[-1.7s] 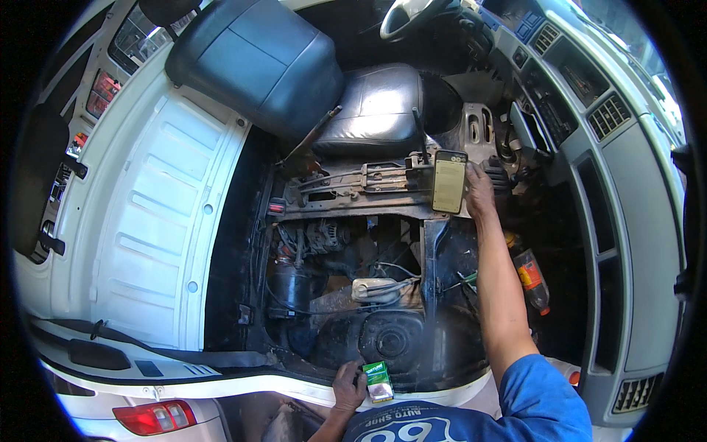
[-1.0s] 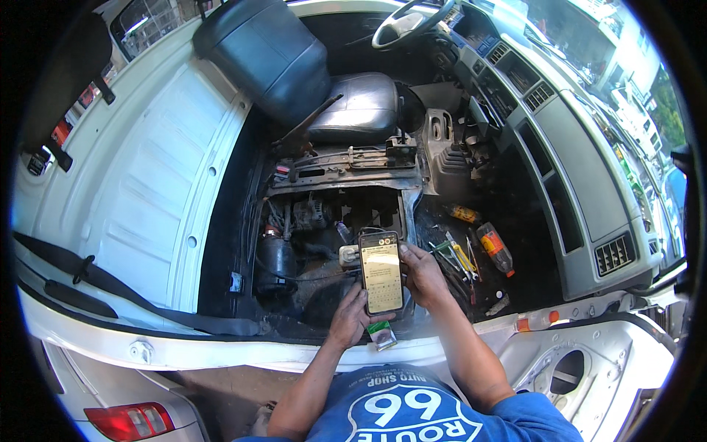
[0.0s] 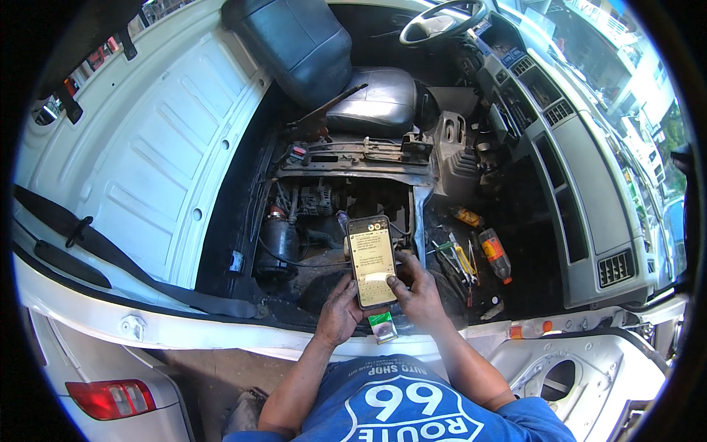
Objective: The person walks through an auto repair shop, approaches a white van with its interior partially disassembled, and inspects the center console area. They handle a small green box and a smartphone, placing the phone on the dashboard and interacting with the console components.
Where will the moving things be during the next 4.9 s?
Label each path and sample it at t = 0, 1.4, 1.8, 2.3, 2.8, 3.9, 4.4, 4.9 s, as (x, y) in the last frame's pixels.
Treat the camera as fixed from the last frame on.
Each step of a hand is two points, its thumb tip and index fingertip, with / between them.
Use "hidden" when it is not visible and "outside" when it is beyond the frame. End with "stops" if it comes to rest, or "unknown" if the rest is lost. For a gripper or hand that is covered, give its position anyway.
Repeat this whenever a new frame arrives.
black smartphone: (372, 261) (376, 268) (378, 265) (376, 265) (375, 266) (377, 268) (381, 270) (384, 270)
left hand: (354, 280)/(367, 267) (355, 286)/(368, 272) (359, 281)/(371, 267) (356, 281)/(370, 269) (353, 284)/(368, 273) (362, 309)/(370, 276) (362, 306)/(371, 276) (359, 284)/(376, 275)
right hand: (390, 280)/(397, 254) (383, 288)/(397, 262) (377, 285)/(398, 258) (382, 283)/(397, 259) (390, 285)/(396, 261) (398, 289)/(398, 265) (397, 280)/(398, 268) (411, 269)/(404, 270)

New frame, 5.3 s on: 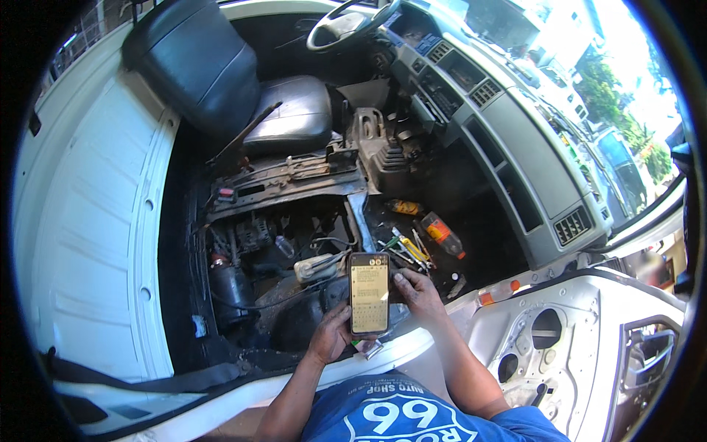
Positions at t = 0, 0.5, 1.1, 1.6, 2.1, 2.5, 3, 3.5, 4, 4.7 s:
black smartphone: (369, 294) (371, 278) (365, 161) (356, 161) stops
left hand: (348, 307)/(363, 297) (349, 292)/(366, 285) (287, 332)/(285, 328) (280, 339)/(277, 337) (281, 339)/(278, 337) (319, 335)/(312, 330) (353, 340)/(348, 338) (352, 340)/(355, 337) (360, 358)/(351, 322) (354, 345)/(350, 331)
right hand: (394, 277)/(386, 282) (390, 272)/(382, 272) (373, 161)/(366, 160) (364, 162)/(356, 161) (366, 160)/(360, 159) (377, 262)/(375, 255) (364, 352)/(364, 337) (370, 353)/(364, 341) (374, 345)/(369, 335) (563, 397)/(544, 399)

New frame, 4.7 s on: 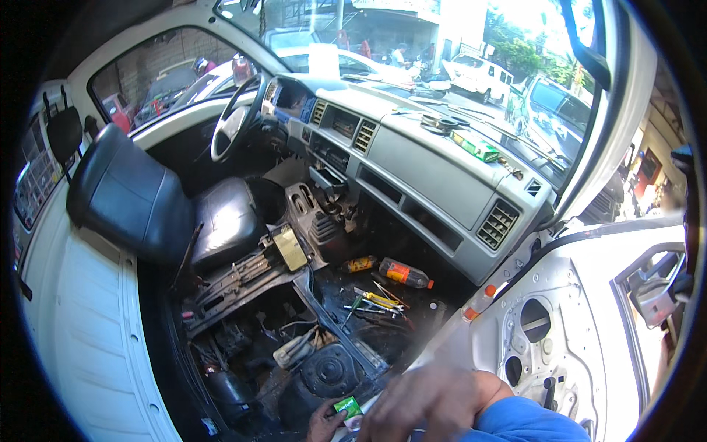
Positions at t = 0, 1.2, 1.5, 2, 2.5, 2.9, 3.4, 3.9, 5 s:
green cigarette pack: (349, 412) (418, 239) (493, 141) stops
left hand: (344, 408)/(339, 397) (338, 361)/(338, 354) (346, 385)/(342, 380) outside outside outside outside outside outside
right hand: outside (434, 265)/(440, 241) (497, 149)/(507, 134) (438, 404)/(437, 405) (415, 425)/(417, 423) (413, 427)/(414, 427) (410, 422)/(408, 421) (412, 421)/(411, 419) outside

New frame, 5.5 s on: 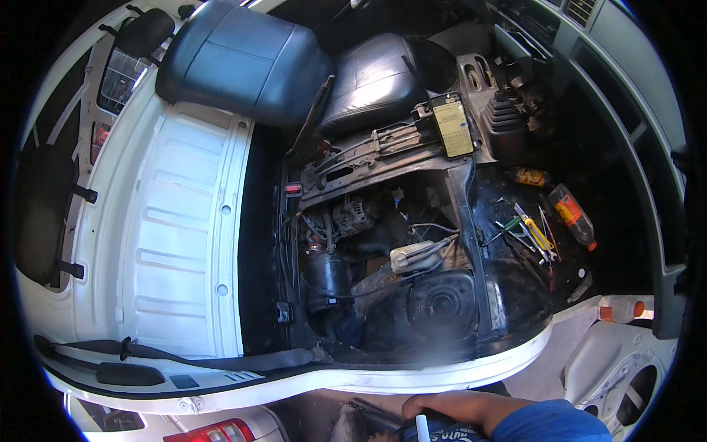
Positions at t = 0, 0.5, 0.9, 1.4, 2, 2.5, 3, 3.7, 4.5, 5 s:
yellow lighter: hidden hidden hidden hidden hidden (413, 357) (415, 372) outside outside hidden
left hand: (400, 431)/(398, 425) (411, 437)/(409, 431) (411, 432)/(410, 425) (401, 429)/(402, 416) (376, 394)/(374, 390) (406, 365)/(406, 356) (377, 342)/(373, 334) (372, 340)/(370, 335) stops
right hand: (410, 422)/(409, 420) (417, 429)/(411, 431) (423, 422)/(419, 422) (430, 412)/(426, 408) (407, 389)/(404, 376) (412, 365)/(411, 347) (400, 385)/(401, 368) outside outside unknown

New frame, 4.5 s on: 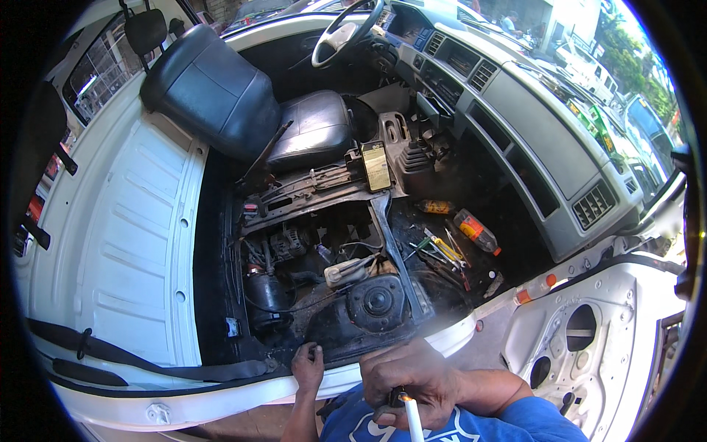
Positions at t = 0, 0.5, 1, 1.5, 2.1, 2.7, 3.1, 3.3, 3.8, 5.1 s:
white cigarette: (414, 421) (414, 421) (414, 421) (414, 421) (414, 421) (293, 336) (293, 340) stops
yellow lighter: (398, 396) (606, 181) (610, 168) (613, 157) (622, 166) (617, 167) (617, 167) (617, 167) hidden hidden
left hand: (318, 348)/(314, 345) (319, 347)/(313, 345) (330, 338)/(329, 329) outside outside/(343, 402) (322, 338)/(299, 329) (323, 339)/(298, 330) stops
right hand: (373, 417)/(385, 406) (595, 181)/(600, 167) (607, 162)/(607, 152) (612, 164)/(620, 152) (616, 165)/(622, 155) (591, 204)/(594, 196) (409, 204)/(410, 194) (396, 195)/(400, 185) (389, 190)/(392, 186) (385, 191)/(396, 178)

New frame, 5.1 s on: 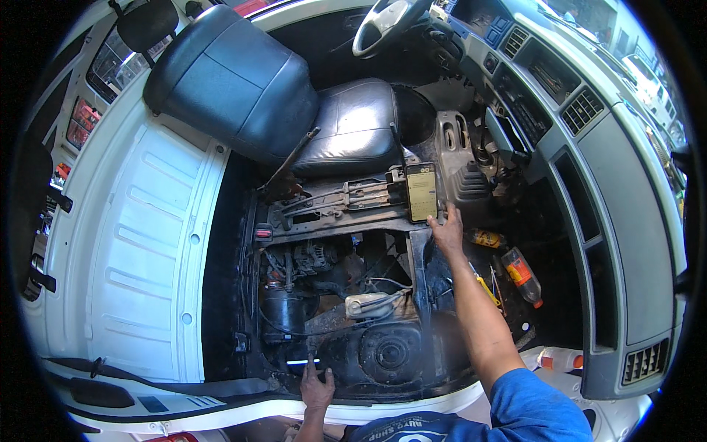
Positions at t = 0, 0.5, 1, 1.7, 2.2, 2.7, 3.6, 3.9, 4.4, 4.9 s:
right hand: (430, 218)/(446, 202) (412, 197)/(437, 184) (423, 207)/(439, 190) (410, 195)/(438, 186) (425, 194)/(443, 188) (412, 189)/(444, 173) (431, 198)/(447, 186) (434, 201)/(444, 190) (420, 198)/(440, 185) (410, 197)/(434, 182)

